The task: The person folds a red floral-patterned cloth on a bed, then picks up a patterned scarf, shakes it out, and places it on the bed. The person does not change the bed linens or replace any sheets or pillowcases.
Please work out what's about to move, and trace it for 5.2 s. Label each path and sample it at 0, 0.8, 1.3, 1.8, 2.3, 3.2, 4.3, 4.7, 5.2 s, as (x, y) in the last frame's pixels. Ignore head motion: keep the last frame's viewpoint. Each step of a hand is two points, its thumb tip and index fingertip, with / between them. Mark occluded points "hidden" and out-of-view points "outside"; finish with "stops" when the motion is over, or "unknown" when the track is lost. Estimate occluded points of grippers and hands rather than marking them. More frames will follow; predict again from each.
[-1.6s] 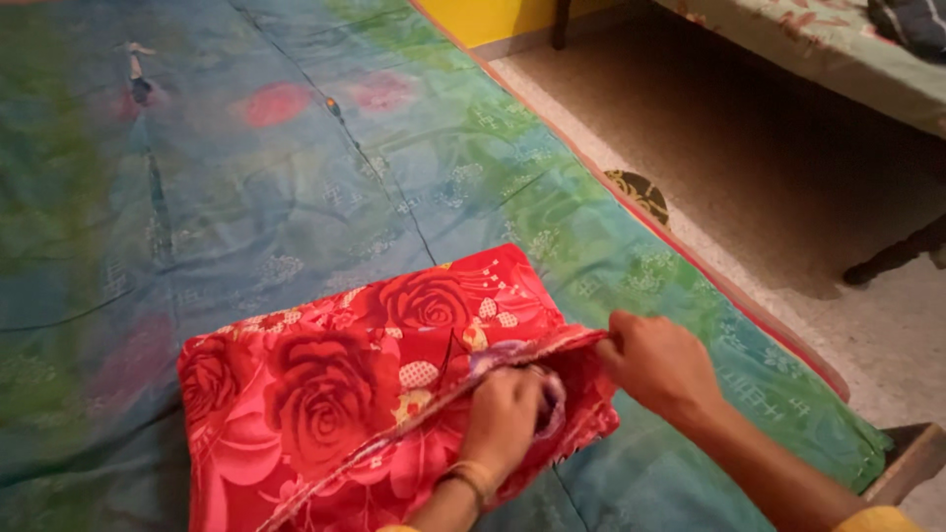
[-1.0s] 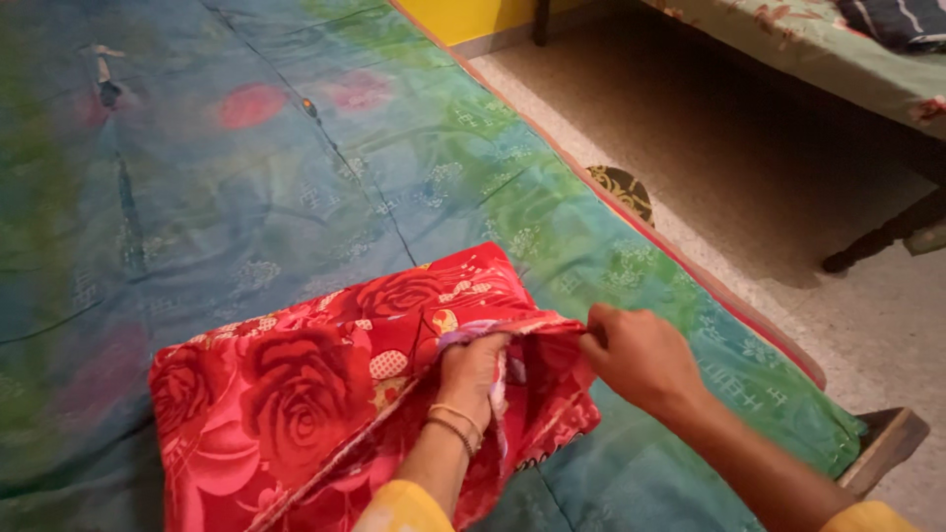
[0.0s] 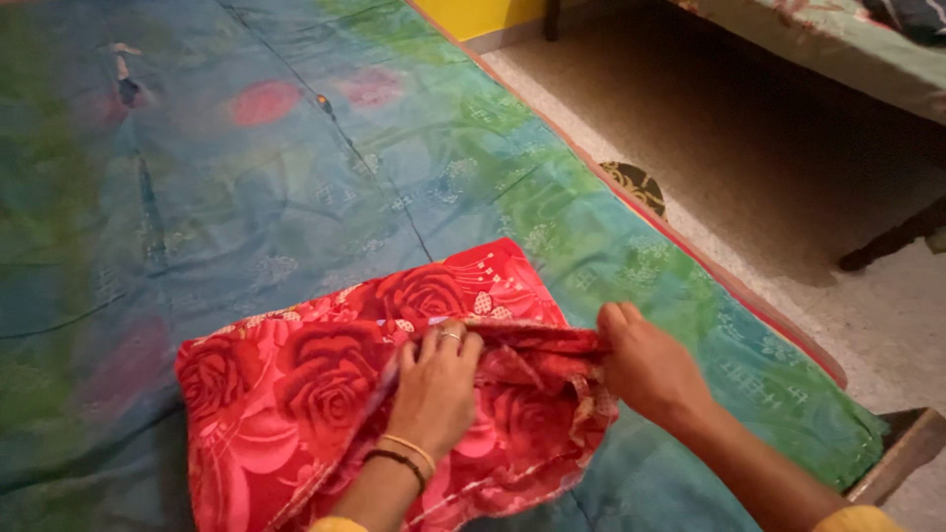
red floral cloth: (392, 396) (419, 410) (415, 413) (411, 412) (394, 397) (402, 408) (387, 406) (372, 408) (382, 401)
left hand: (471, 373)/(478, 347) (409, 344)/(405, 328) (435, 399)/(412, 354) (352, 384)/(366, 365) outside outside outside/(285, 517) outside/(404, 492) outside
right hand: (595, 361)/(611, 339) (603, 345)/(614, 345) (588, 347)/(595, 341) (597, 363)/(592, 342) (593, 413)/(574, 394) (628, 387)/(633, 377) (587, 370)/(585, 392) (575, 415)/(579, 404) (634, 447)/(646, 438)

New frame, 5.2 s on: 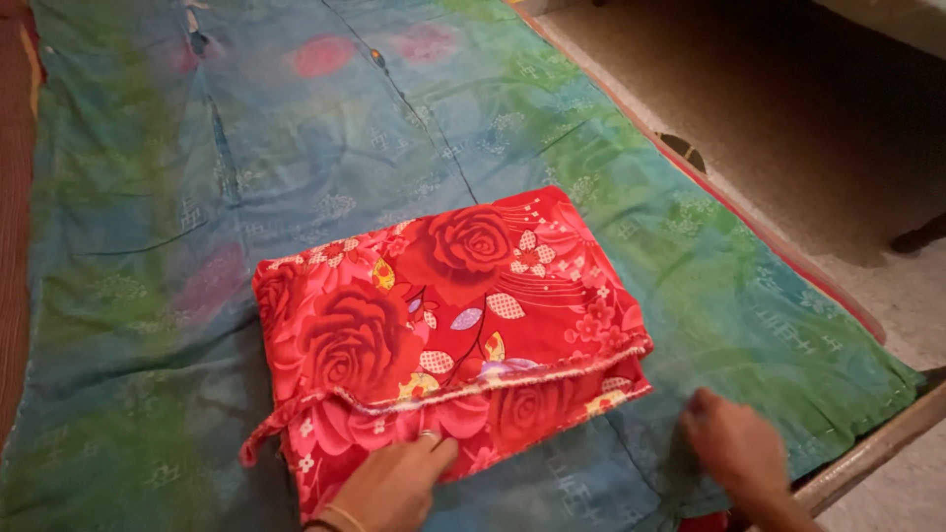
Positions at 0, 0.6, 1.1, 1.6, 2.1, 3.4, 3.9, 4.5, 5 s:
red floral cloth: (443, 335) (452, 323) (444, 324) (456, 343) (469, 356) (474, 373) (475, 367) (465, 368) (458, 368)
left hand: (432, 478)/(443, 456) (444, 422)/(447, 385) (408, 410)/(406, 388) (286, 424)/(277, 407) (295, 473)/(295, 464) (299, 445)/(296, 459) (291, 470)/(281, 460) (310, 408)/(286, 446) (268, 410)/(283, 432)
right hand: (681, 406)/(694, 401) (667, 411)/(672, 407) (652, 389)/(657, 385) (635, 363)/(640, 335) (681, 389)/(662, 363) (658, 336)/(674, 343) (661, 335)/(668, 338) (613, 328)/(637, 323) (600, 337)/(610, 309)

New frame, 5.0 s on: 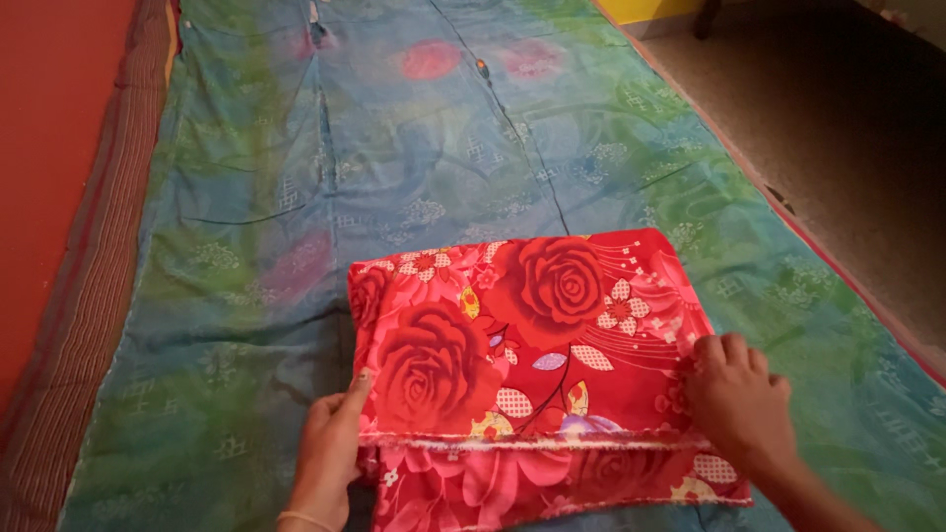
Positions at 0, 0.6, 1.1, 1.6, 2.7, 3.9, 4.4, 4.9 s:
red floral cloth: (540, 375) (551, 383) (553, 379) (569, 381) (540, 380) (539, 377) (540, 380) (550, 379)
left hand: (359, 377)/(364, 401) (344, 409)/(356, 415) (343, 412)/(356, 419) (376, 415)/(373, 421) (363, 415)/(347, 411) (411, 386)/(377, 367) (395, 385)/(363, 404) (412, 400)/(391, 409)
right hand: (688, 375)/(702, 349) (436, 447)/(433, 419) (489, 424)/(475, 402) (538, 466)/(530, 412) (703, 461)/(689, 416) (743, 375)/(756, 373) (675, 361)/(691, 325) (638, 376)/(645, 355)

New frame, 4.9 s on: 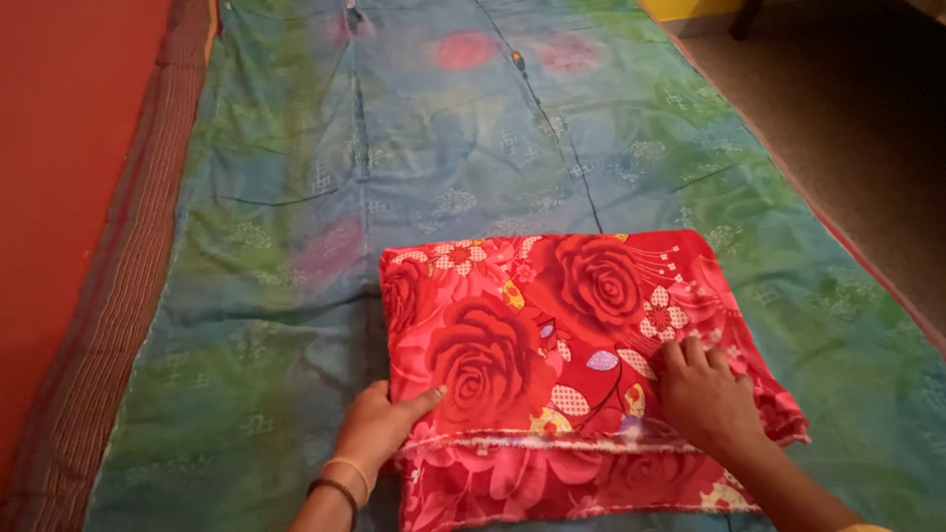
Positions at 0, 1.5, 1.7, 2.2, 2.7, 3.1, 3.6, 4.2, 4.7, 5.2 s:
red floral cloth: (573, 375) (554, 345) (557, 335) (575, 334) (566, 346) (556, 341) (574, 352) (594, 353) stops
left hand: (434, 387)/(413, 394) (421, 373)/(416, 390) (402, 340)/(404, 341) (399, 394)/(404, 391) (413, 388)/(402, 403) (389, 429)/(392, 437) (419, 417)/(382, 387) (523, 389)/(494, 328) (513, 447)/(479, 384) (426, 403)/(416, 367)
right hand: (664, 378)/(673, 356) (719, 381)/(717, 388) (741, 337)/(730, 336) (759, 385)/(762, 369) (748, 401)/(756, 348) (702, 424)/(662, 357) (724, 438)/(691, 378) (555, 373)/(572, 318) (574, 434)/(583, 376) (675, 379)/(686, 329)

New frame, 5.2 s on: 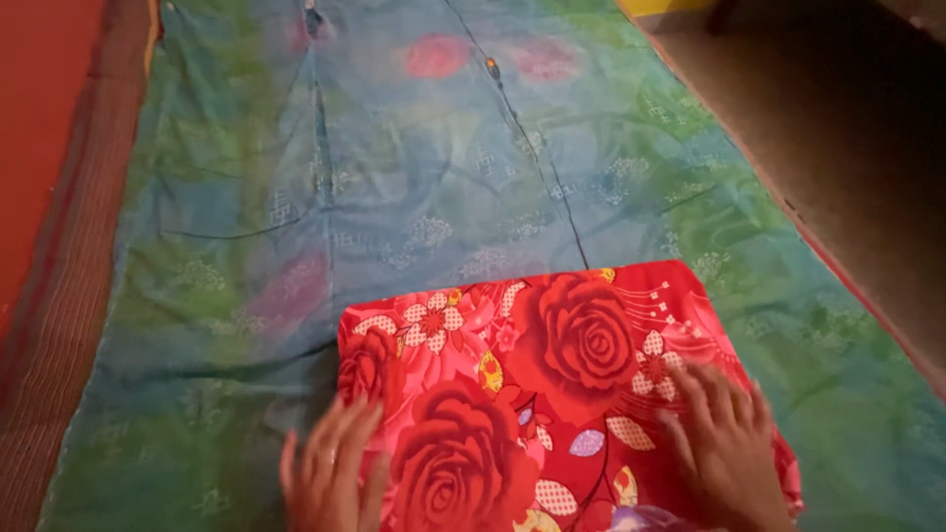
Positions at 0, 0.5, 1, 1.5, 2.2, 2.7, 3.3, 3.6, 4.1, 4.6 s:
red floral cloth: (554, 417) (554, 417) (554, 417) (554, 417) (554, 417) (530, 340) (513, 345) (513, 345) (532, 339) (562, 363)
left hand: (383, 453)/(371, 413) (507, 335)/(482, 289) (513, 346)/(476, 302) (454, 341)/(420, 298) (671, 392)/(662, 348) (669, 389)/(658, 340) (675, 390)/(654, 337) stops
right hand: (656, 423)/(667, 368) (526, 326)/(531, 281) (651, 323)/(671, 285) (677, 379)/(705, 352) (716, 428)/(701, 419) (691, 415)/(685, 415) (711, 402)/(704, 418) (703, 401)/(694, 413) (699, 403)/(702, 417) (706, 399)/(709, 405)

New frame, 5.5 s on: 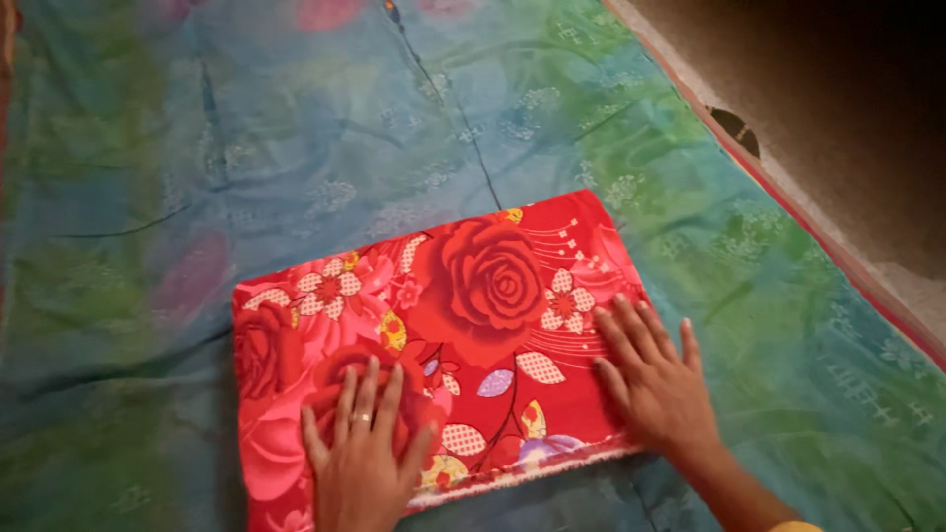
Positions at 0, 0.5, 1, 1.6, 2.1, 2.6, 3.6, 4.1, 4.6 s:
red floral cloth: (451, 362) (451, 362) (448, 312) (476, 432) (527, 424) (527, 424) (519, 446) (511, 443) (504, 431)
left hand: (432, 432)/(394, 368) (383, 474)/(398, 411) (292, 330)/(332, 301) (317, 385)/(325, 374) (460, 393)/(439, 339) (449, 391)/(414, 334) (309, 372)/(299, 388) (276, 374)/(274, 385) (438, 381)/(401, 338)
right hand: (596, 364)/(600, 310) (622, 432)/(576, 373) (642, 300)/(630, 264) (621, 316)/(627, 302) (543, 369)/(536, 329) (529, 386)/(521, 332) (652, 298)/(671, 295) (655, 299)/(660, 292) (549, 358)/(553, 307)

